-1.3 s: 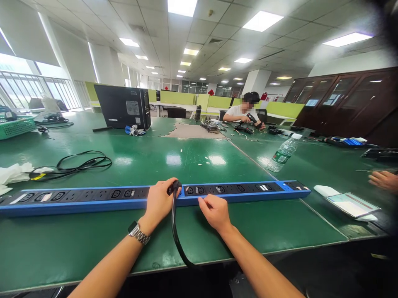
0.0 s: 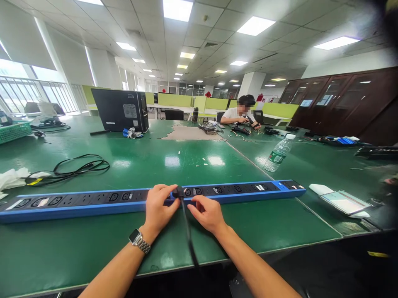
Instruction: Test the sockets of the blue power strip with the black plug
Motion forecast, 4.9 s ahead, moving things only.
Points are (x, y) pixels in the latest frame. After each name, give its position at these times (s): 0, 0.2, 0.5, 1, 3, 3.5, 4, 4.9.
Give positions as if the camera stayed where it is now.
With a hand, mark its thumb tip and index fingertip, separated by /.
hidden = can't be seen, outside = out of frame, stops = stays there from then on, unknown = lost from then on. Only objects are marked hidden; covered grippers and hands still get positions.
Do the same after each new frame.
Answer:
black plug with thick cable: (178, 192) (188, 201) (205, 196) (216, 189) (211, 190) (211, 190) (212, 189) (138, 177)
left hand: (178, 196)/(178, 187) (186, 205)/(190, 195) (193, 211)/(193, 196) (179, 198)/(182, 191) (201, 212)/(198, 186) (209, 204)/(207, 184) (210, 194)/(212, 186) (142, 179)/(141, 173)
right hand: (191, 205)/(191, 204) (189, 208)/(190, 200) (205, 196)/(203, 189) (211, 188)/(213, 182) unknown

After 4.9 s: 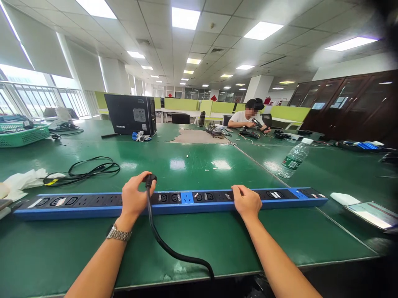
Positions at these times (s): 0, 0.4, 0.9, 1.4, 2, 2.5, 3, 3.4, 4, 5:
black plug with thick cable: (150, 180) (144, 183) (145, 192) (146, 193) (144, 192) (145, 193) (143, 194) (143, 194) (145, 196) (147, 196)
left hand: (153, 182)/(152, 176) (150, 182)/(150, 183) (151, 192)/(150, 187) (153, 194)/(152, 188) (150, 191)/(148, 187) (152, 192)/(150, 187) (151, 190)/(150, 188) (152, 191)/(150, 189) (155, 195)/(154, 191) (157, 197)/(153, 190)
right hand: (236, 186)/(233, 188) (235, 186)/(233, 188) (235, 186)/(233, 188) (235, 186)/(232, 188) (218, 193)/(215, 190) stops

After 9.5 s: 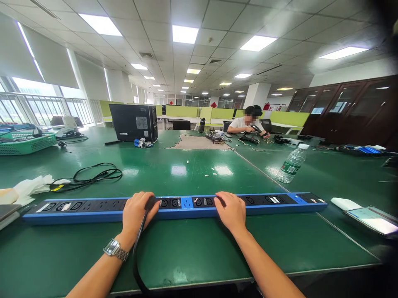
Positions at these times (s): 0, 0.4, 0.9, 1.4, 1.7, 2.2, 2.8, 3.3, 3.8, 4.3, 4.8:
black plug with thick cable: (150, 202) (150, 202) (150, 202) (144, 199) (153, 205) (180, 195) (191, 197) (190, 202) stops
left hand: (157, 201)/(154, 199) (158, 201)/(155, 197) (158, 201)/(155, 197) (152, 196)/(148, 191) (164, 201)/(159, 201) (188, 194)/(183, 197) (193, 196)/(187, 199) (194, 200)/(189, 200) (195, 209)/(187, 192) (184, 204)/(186, 193) (183, 205)/(186, 197)
right hand: (217, 198)/(215, 196) (217, 198)/(215, 196) (217, 198)/(215, 196) (217, 198)/(215, 196) (217, 198)/(215, 196) (218, 198)/(215, 196) (218, 198)/(215, 196) (218, 198)/(215, 196) (203, 202)/(202, 197) (186, 203)/(188, 198) (188, 204)/(188, 200)

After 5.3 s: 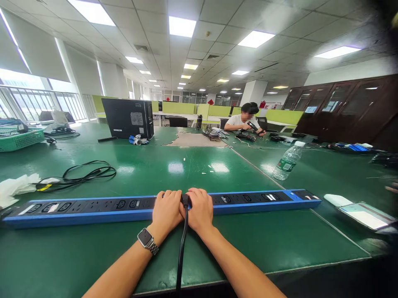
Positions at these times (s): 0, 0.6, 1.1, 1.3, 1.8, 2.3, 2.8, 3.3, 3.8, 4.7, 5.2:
black plug with thick cable: (186, 200) (196, 194) (224, 196) (223, 195) (224, 196) (224, 196) (222, 198) (221, 199) (222, 198) (180, 199) (179, 199)
left hand: (180, 202)/(183, 196) (188, 206)/(183, 195) (192, 212)/(184, 192) (192, 212)/(184, 193) (192, 212)/(185, 193) (192, 213)/(185, 193) (191, 212)/(185, 193) (192, 212)/(185, 194) (192, 212)/(186, 194) (185, 199)/(184, 192) (185, 198)/(183, 194)
right hand: (182, 201)/(185, 197) (188, 191)/(191, 188) (220, 192)/(218, 195) (218, 192)/(215, 194) (221, 191)/(218, 194) (221, 192)/(219, 194) (216, 196)/(216, 195) (215, 198)/(217, 195) (219, 195)/(218, 194) (203, 200)/(202, 195) (201, 200)/(201, 194)

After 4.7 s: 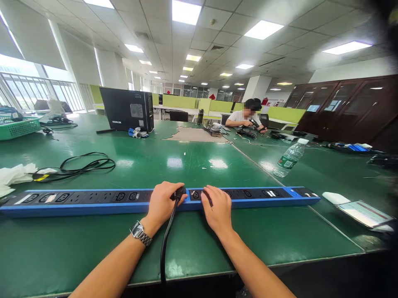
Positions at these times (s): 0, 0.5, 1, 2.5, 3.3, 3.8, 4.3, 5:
black plug with thick cable: (180, 193) (179, 192) (186, 195) (186, 196) (186, 195) (154, 183) (141, 193) (143, 197)
left hand: (185, 193)/(184, 186) (185, 192)/(183, 188) (188, 195)/(188, 189) (184, 196)/(187, 191) (184, 197)/(187, 190) (159, 184)/(155, 176) (149, 193)/(147, 187) (152, 197)/(148, 189)

